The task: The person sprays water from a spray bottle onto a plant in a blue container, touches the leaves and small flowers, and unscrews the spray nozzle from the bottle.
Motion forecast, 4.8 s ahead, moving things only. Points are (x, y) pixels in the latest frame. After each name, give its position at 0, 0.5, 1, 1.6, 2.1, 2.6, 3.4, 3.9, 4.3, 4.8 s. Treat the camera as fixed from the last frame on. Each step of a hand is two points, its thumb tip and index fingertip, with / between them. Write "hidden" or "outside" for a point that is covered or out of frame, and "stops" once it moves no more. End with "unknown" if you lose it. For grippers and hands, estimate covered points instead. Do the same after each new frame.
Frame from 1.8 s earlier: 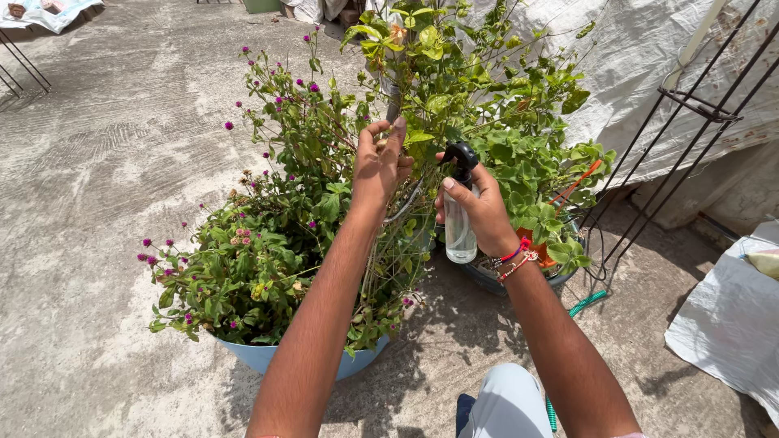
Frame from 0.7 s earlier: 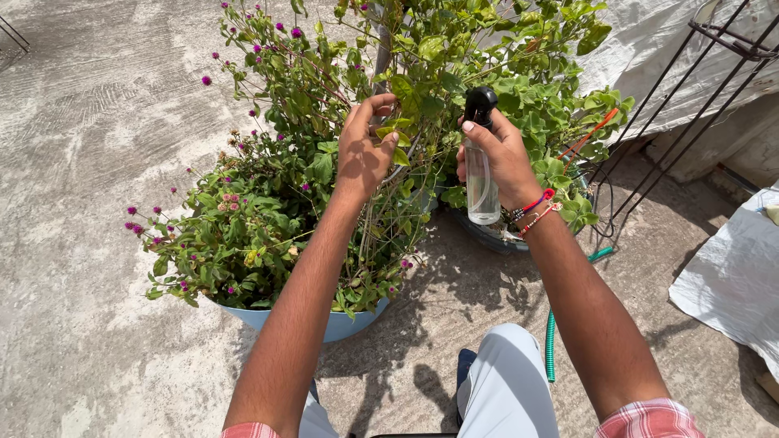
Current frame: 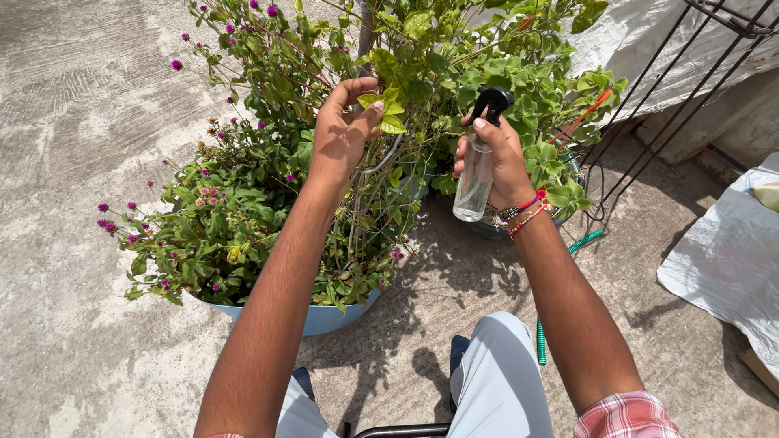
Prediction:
clear plastic bottle: (473, 181) (460, 233) (463, 239) (452, 231) (453, 224) (452, 219) (441, 240) (432, 233) (436, 230) (410, 236)
black spray nozzle with dip tube: (492, 105) (491, 169) (492, 179) (461, 175) (462, 166) (460, 162) (432, 186) (423, 182) (428, 177) (398, 186)
left hand: (378, 107)/(374, 84) (308, 71)/(346, 73) (376, 169)/(366, 145) (403, 179)/(408, 155) (423, 156)/(420, 149) (422, 151)/(421, 151) (367, 277)/(370, 265) (408, 196)/(412, 198) (404, 199)/(409, 199) (343, 229)/(346, 227)
right hand: (479, 120)/(466, 117) (477, 189)/(460, 165) (481, 192)/(466, 178) (453, 188)/(447, 180) (450, 178)/(446, 173) (450, 176)/(443, 167) (425, 200)/(423, 200) (415, 193)/(414, 192) (418, 189)/(418, 191) (392, 201)/(389, 195)

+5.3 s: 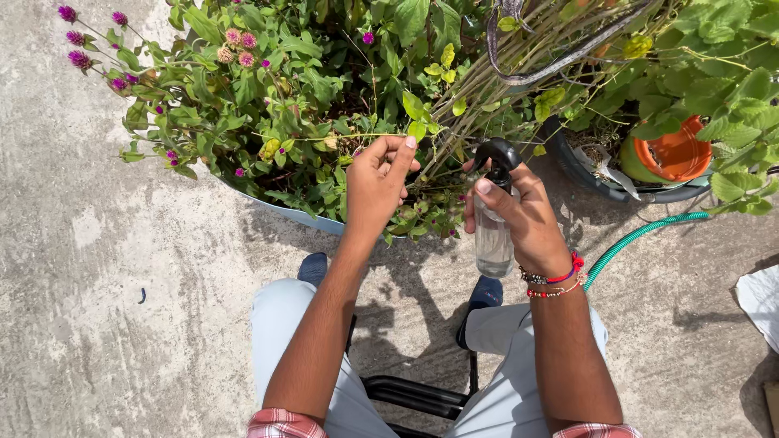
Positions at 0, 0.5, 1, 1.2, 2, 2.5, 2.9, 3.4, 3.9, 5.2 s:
clear plastic bottle: (493, 232) (488, 236) (515, 230) (530, 232) (564, 229) (567, 232) (542, 257) (498, 283) (486, 284) (499, 276)
black spray nozzle with dip tube: (498, 159) (490, 164) (514, 162) (530, 165) (579, 161) (576, 165) (543, 196) (489, 242) (468, 253) (477, 264)
left hand: (408, 145)/(411, 151) (404, 150)/(409, 151) (402, 151)/(409, 153) (405, 154)/(411, 155) (404, 168)/(410, 172) (442, 201)/(435, 205) (447, 260)/(452, 261) (421, 236)/(409, 222) (417, 228)/(410, 201) (439, 256)/(443, 236)
right hand: (476, 183)/(467, 166) (471, 191)/(463, 165) (493, 191)/(488, 158) (506, 191)/(502, 161) (549, 181)/(559, 163) (550, 179)/(558, 172) (527, 207)/(530, 195) (475, 255)/(479, 242) (454, 270)/(456, 249) (473, 283)/(477, 252)

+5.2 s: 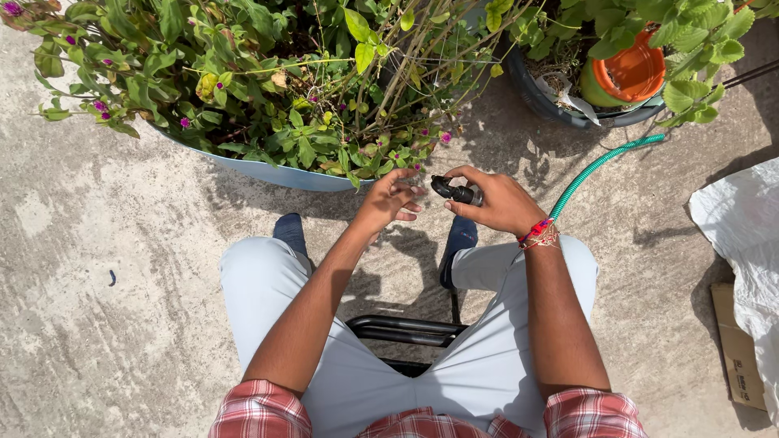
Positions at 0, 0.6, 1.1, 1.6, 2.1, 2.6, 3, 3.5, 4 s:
clear plastic bottle: (473, 198) (458, 195) (449, 193) (475, 182) (490, 183) (470, 190) (440, 205) stops
black spray nozzle with dip tube: (450, 190) (439, 185) (427, 185) (455, 169) (469, 170) (450, 178) (415, 177) stops
left hand: (413, 191)/(414, 171) (407, 193)/(408, 182) (367, 172)/(360, 166) (408, 178)/(406, 167) (416, 172)/(415, 155) (414, 180)/(410, 168) (355, 161)/(348, 154) (360, 157)/(364, 150) (368, 161)/(369, 149)
right hand: (448, 208)/(449, 178) (430, 200)/(433, 181) (417, 201)/(420, 175) (444, 186)/(450, 156) (457, 187)/(467, 160) (438, 195)/(443, 171) (406, 196)/(408, 172) (405, 199)/(407, 172) (406, 198)/(412, 180)

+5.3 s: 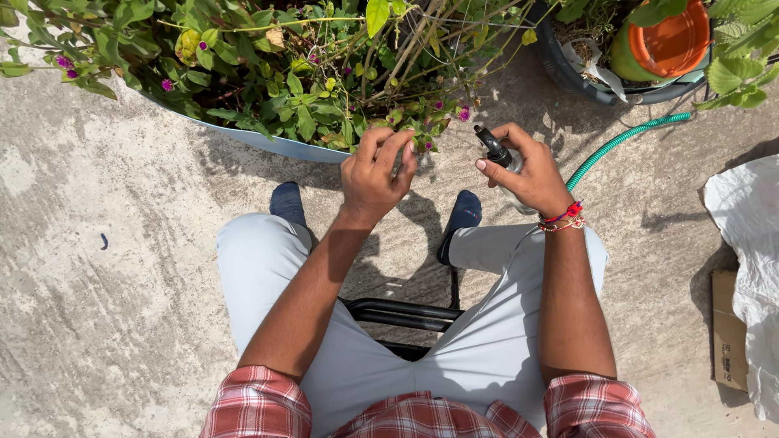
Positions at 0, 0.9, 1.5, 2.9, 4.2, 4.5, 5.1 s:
clear plastic bottle: (516, 178) (507, 167) (492, 166) (495, 184) (501, 185) (483, 187) (485, 173)
black spray nozzle with dip tube: (493, 146) (487, 152) (470, 154) (468, 156) (484, 144) (463, 160) (471, 157)
left hand: (409, 146)/(409, 130) (445, 149)/(444, 109) (420, 149)/(420, 126) (420, 151)/(422, 128) (419, 149)/(422, 126) (462, 177)/(455, 133) (493, 157)/(475, 128)
right hand: (477, 164)/(486, 145) (470, 170)/(482, 145) (459, 172)/(467, 149) (456, 175)/(457, 158) (472, 171)/(460, 147) (454, 202)/(446, 148) (459, 178)/(474, 146)

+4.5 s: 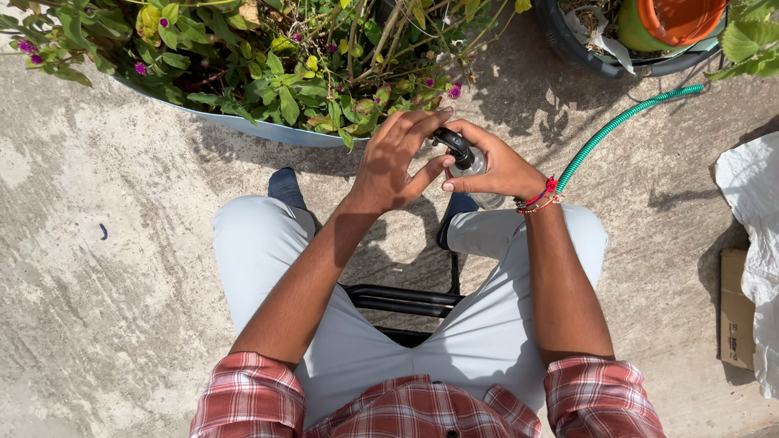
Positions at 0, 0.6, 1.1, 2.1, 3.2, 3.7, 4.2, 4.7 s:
clear plastic bottle: (475, 173) (475, 158) (464, 183) (472, 189) (483, 198) (483, 200) (506, 167) (557, 112)
black spray nozzle with dip tube: (453, 145) (458, 141) (467, 175) (497, 182) (511, 215) (517, 193) (406, 137) (340, 152)
left hand: (450, 162)/(443, 117) (480, 140)/(462, 110) (491, 164)/(451, 127) (488, 203)/(458, 165) (526, 229)/(522, 173) (511, 205)/(500, 169) (390, 135)/(376, 115) (313, 144)/(318, 136)
right hand: (445, 189)/(436, 133) (448, 163)/(463, 129) (437, 204)/(448, 163) (447, 220)/(451, 184) (456, 222)/(454, 187) (457, 228)/(454, 184) (466, 185)/(484, 160) (507, 125)/(541, 95)

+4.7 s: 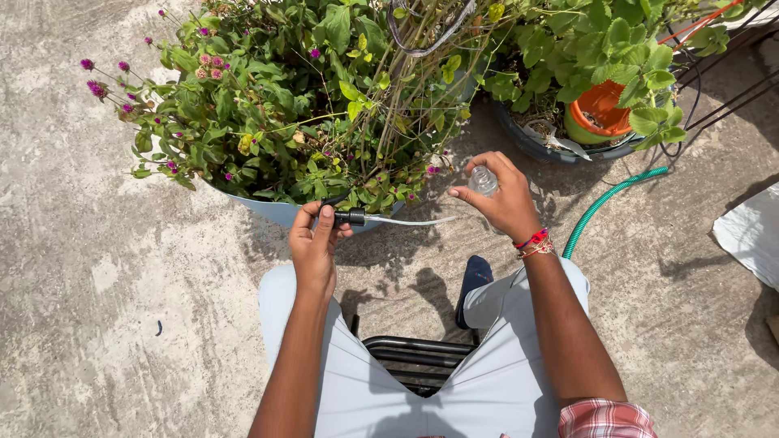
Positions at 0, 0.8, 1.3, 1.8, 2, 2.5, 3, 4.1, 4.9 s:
clear plastic bottle: (483, 181) (464, 108) (464, 88) (443, 13) (433, 4) (443, 9) (449, 18) (338, 38) (349, 24)
black spray nozzle with dip tube: (344, 215) (382, 230) (385, 228) (387, 228) (388, 228) (387, 228) (389, 226) (384, 230) (376, 231)
left hand: (327, 209)/(331, 206) (380, 227)/(380, 223) (381, 224)/(383, 222) (384, 222)/(385, 220) (384, 221)/(385, 219) (385, 221)/(387, 219) (384, 221)/(385, 219) (381, 224)/(382, 222) (374, 227)/(375, 221)
right hand: (453, 192)/(471, 173) (446, 35)/(442, 64) (418, 28)/(429, 56) (393, 0)/outside outside outside (379, 20)/(399, 7) (271, 62)/(294, 48) (289, 56)/(309, 40)

